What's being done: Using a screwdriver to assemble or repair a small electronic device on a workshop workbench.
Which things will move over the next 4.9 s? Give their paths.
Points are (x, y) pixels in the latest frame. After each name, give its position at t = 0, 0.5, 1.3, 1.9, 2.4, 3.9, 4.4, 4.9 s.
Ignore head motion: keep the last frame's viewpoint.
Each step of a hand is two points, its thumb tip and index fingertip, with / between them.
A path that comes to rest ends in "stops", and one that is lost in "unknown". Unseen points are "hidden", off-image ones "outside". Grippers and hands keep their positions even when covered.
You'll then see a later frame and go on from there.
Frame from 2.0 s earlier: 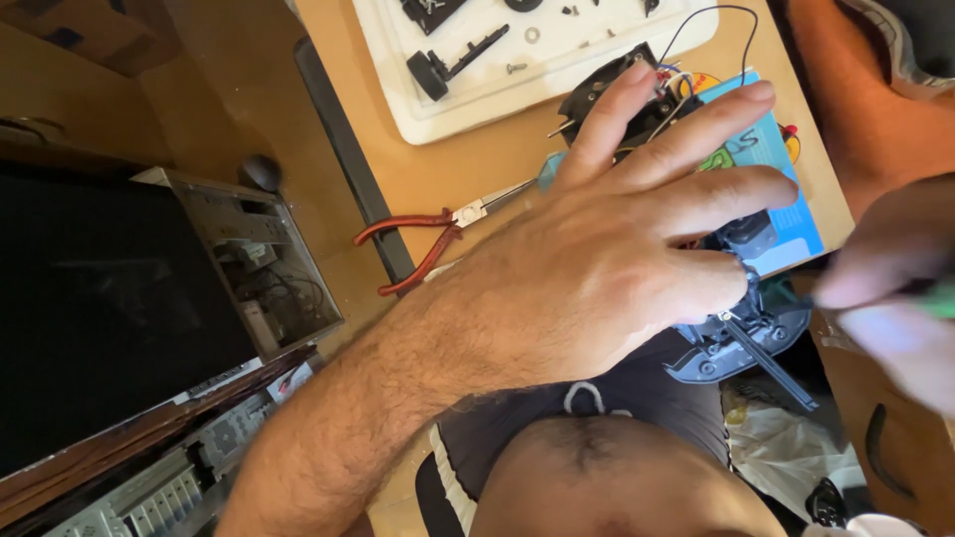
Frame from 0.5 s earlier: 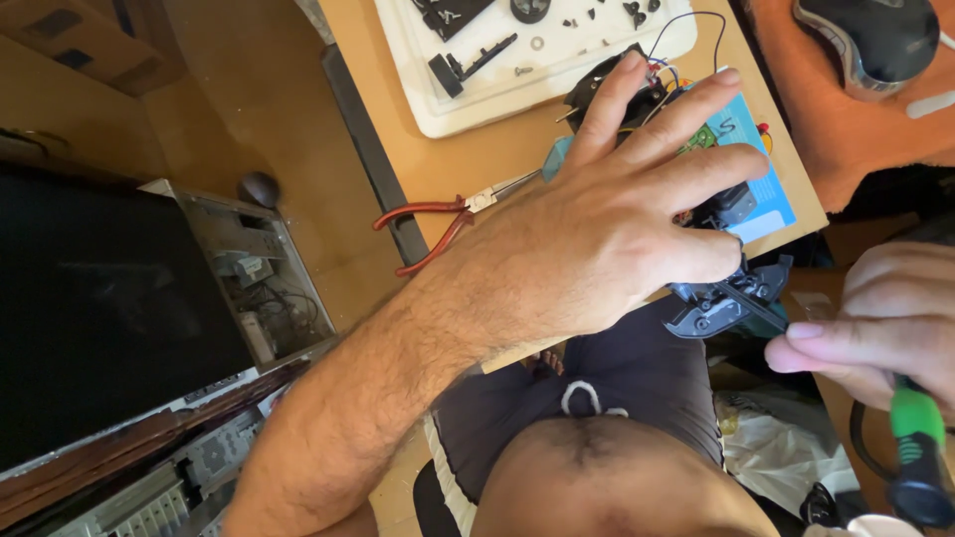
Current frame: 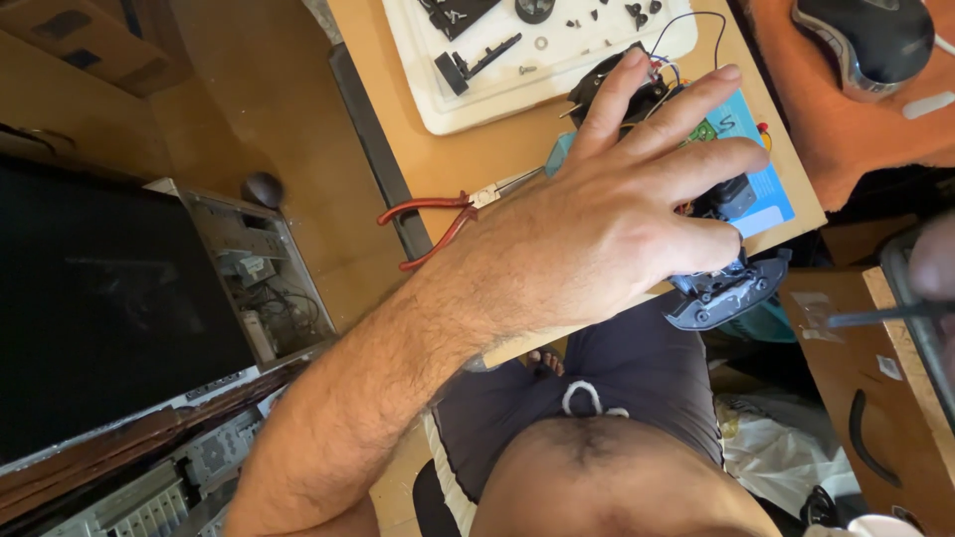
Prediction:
green and black precision screwdriver: (897, 344) (884, 297) (940, 270) (797, 239) (870, 240) (790, 255) (788, 234) (884, 386)
thin black plastic strip: (800, 338) (828, 366) hidden hidden hidden hidden hidden hidden
left hand: (691, 230)/(696, 266) (687, 220)/(679, 257) (715, 228)/(687, 261) (710, 242)/(697, 263) (711, 241)/(687, 264) (695, 244)/(689, 272) (695, 243)/(659, 278) (695, 232)/(674, 263)

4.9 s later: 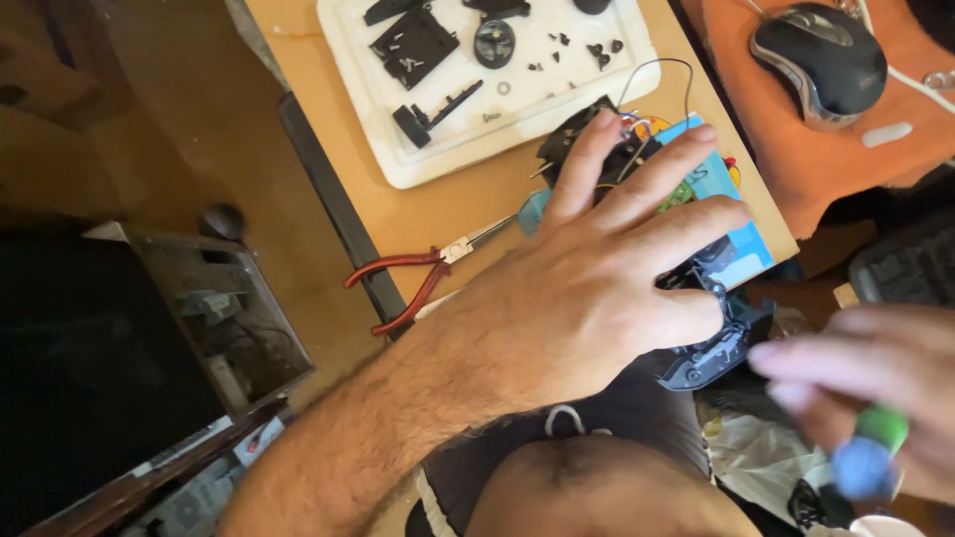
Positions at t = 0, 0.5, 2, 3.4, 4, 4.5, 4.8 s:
green and black precision screwdriver: (880, 430) (779, 439) (846, 302) (840, 316) (869, 308) (864, 335) (847, 351)
left hand: (684, 295)/(664, 329) (695, 294)/(662, 328) (702, 306)/(683, 331) (704, 303)/(698, 336) (706, 306)/(691, 338) (719, 312)/(719, 329) (698, 307)/(682, 330)
right hand: (787, 387)/(757, 347) (734, 386)/(720, 338) (802, 347)/(735, 323) (813, 376)/(721, 336) (822, 366)/(732, 330) (810, 373)/(734, 326) (786, 356)/(782, 326)

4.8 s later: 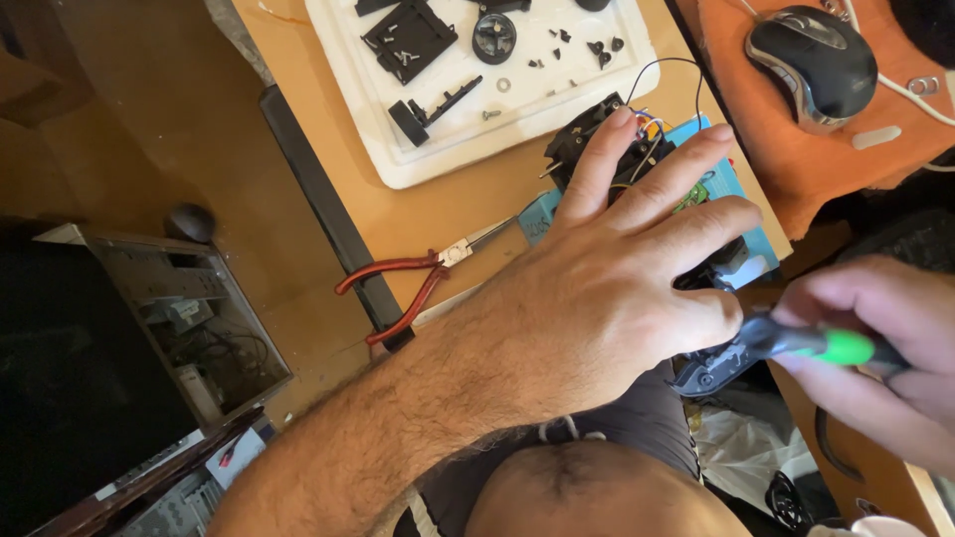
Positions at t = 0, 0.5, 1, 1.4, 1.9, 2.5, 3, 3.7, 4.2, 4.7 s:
green and black precision screwdriver: (848, 348) (788, 347) (779, 289) (824, 349) (881, 425) (838, 370) (783, 345) (791, 249) (812, 248) (891, 379)
left hand: (715, 305)/(698, 329) (705, 306)/(726, 332) (711, 289)/(691, 335) (702, 286)/(683, 332) (699, 275)/(672, 322) (706, 289)/(661, 330) (703, 283)/(695, 324) (700, 302)/(695, 327) (704, 298)/(699, 326) (689, 286)/(665, 334)
right hand: (787, 353)/(782, 323) (742, 329)/(794, 338) (755, 327)/(796, 329) (832, 314)/(824, 328) (793, 434)/(809, 373) (748, 323)/(830, 327) (729, 320)/(775, 327) (736, 320)/(813, 301) (733, 326)/(811, 310) (872, 412)/(830, 362)

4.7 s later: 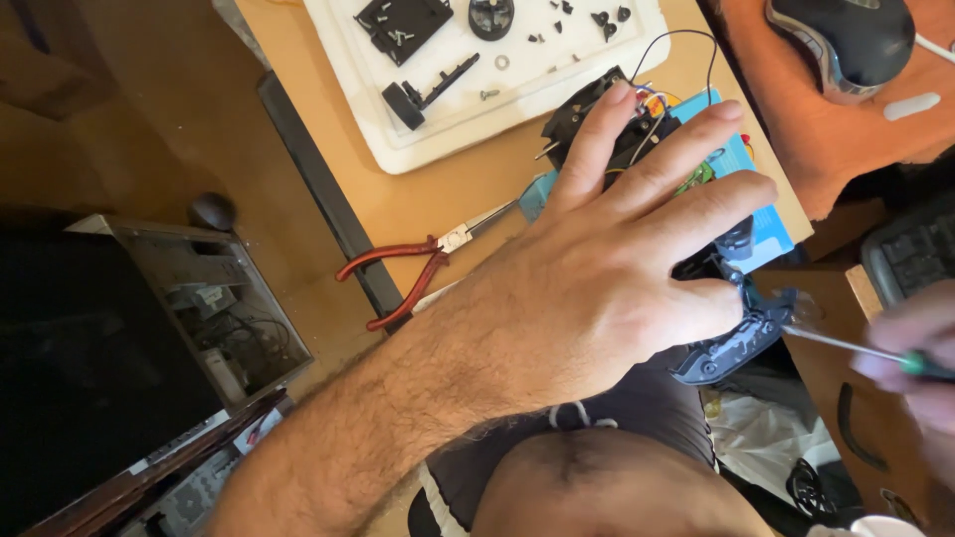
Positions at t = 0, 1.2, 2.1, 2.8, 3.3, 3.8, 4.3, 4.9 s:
green and black precision screwdriver: (922, 365) (948, 407) (917, 380) (911, 376) (912, 364) (909, 374) (912, 404) (906, 372)
left hand: (698, 270)/(671, 321) (701, 283)/(676, 325) (718, 279)/(680, 320) (727, 278)/(681, 322) (721, 278)/(683, 318) (717, 279)/(677, 321) (717, 268)/(679, 316) (723, 264)/(678, 316)
right hand: (900, 399)/(856, 348) (899, 406)/(887, 372) (845, 367)/(844, 333) (838, 368)/(841, 334) (847, 359)/(838, 328) (846, 374)/(842, 339) (849, 397)/(839, 354) (842, 367)/(835, 332)

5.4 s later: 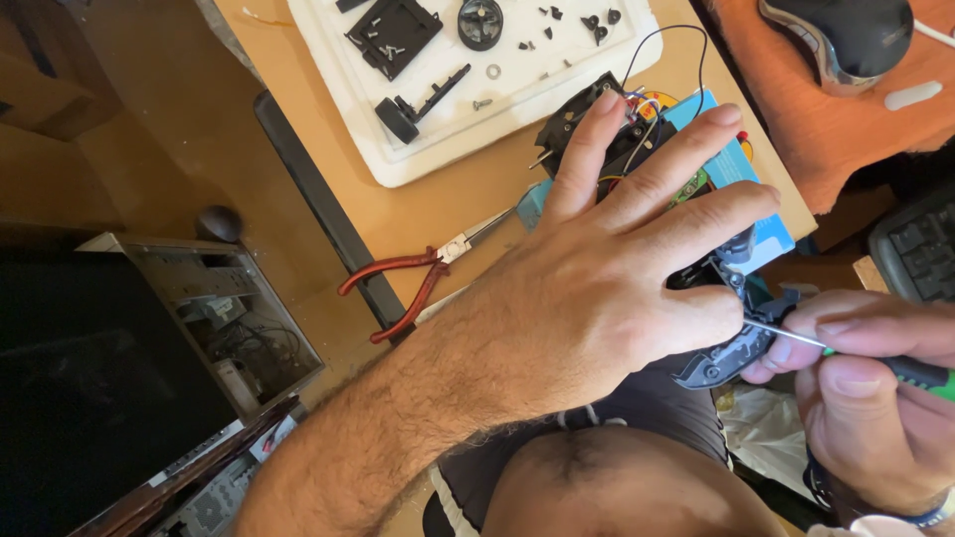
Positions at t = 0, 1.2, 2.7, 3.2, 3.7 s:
green and black precision screwdriver: (913, 371) (944, 393) hidden hidden hidden
left hand: (712, 276)/(680, 323) (696, 282)/(667, 326) (700, 306)/(744, 314) (711, 306)/(732, 327) (702, 318)/(734, 327)
right hand: (853, 364)/(842, 334) (904, 347)/(880, 340) unknown

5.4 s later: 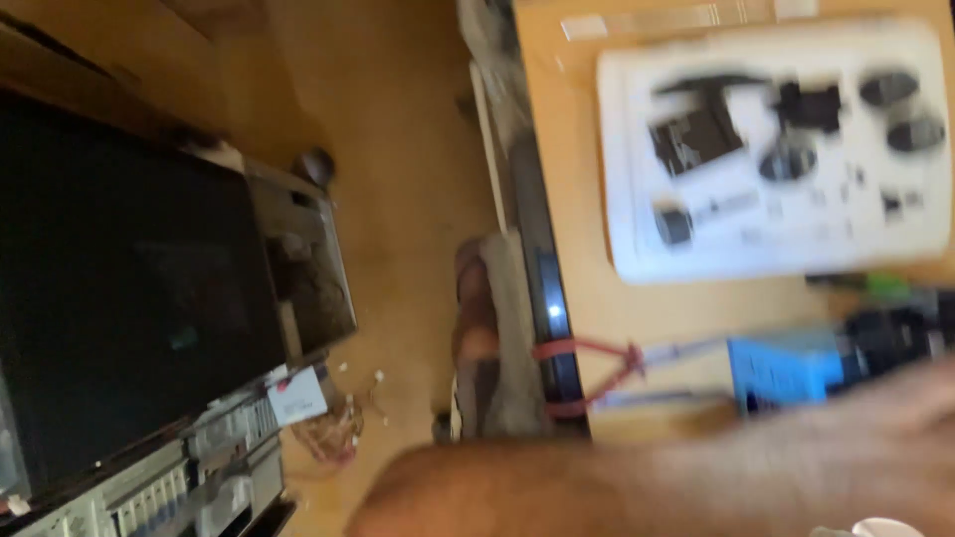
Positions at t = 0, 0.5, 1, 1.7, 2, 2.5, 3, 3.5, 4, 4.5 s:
metal tweezers: (664, 397) hidden hidden hidden hidden outside outside outside outside outside
left hand: (940, 533)/(913, 519) (948, 485)/outside (899, 496)/(905, 528) outside outside (906, 529)/outside (921, 532)/outside (944, 536)/outside stops

